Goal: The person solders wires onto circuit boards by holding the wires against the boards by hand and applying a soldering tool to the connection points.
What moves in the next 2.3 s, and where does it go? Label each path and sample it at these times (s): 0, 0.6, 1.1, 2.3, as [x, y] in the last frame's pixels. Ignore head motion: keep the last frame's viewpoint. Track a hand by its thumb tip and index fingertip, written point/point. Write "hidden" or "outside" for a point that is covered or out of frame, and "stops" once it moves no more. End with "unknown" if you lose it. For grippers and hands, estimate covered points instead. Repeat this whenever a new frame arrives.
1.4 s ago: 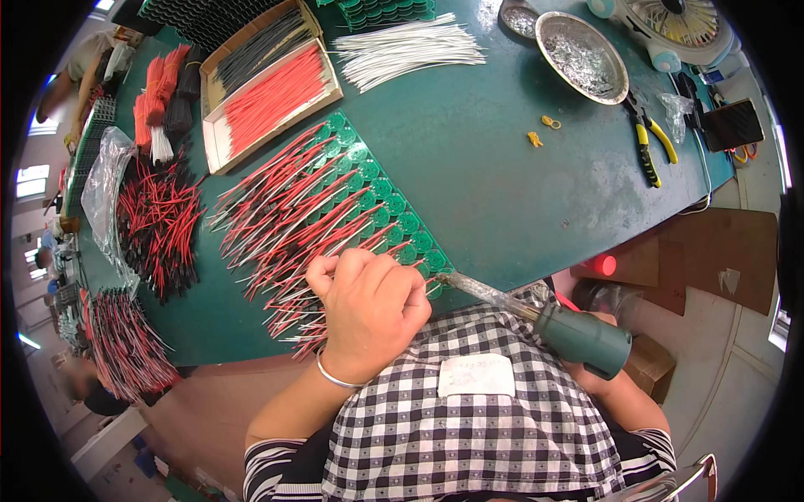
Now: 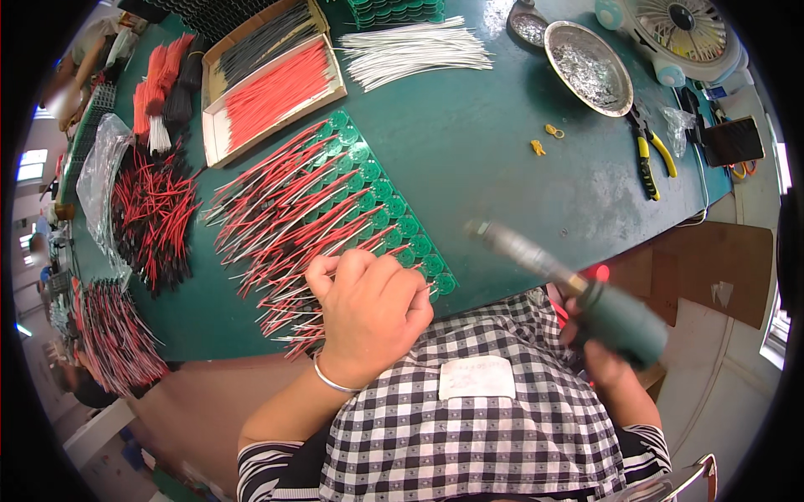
dark green soldering gun: [605, 312] [563, 333] [701, 201] [521, 174]
left hand: [413, 289]/[413, 290] [412, 287]/[410, 293] [414, 285]/[412, 290] [353, 151]/[329, 117]
right hand: [582, 336]/[578, 305] [554, 356]/[546, 343] [668, 224]/[676, 190] [501, 217]/[508, 174]

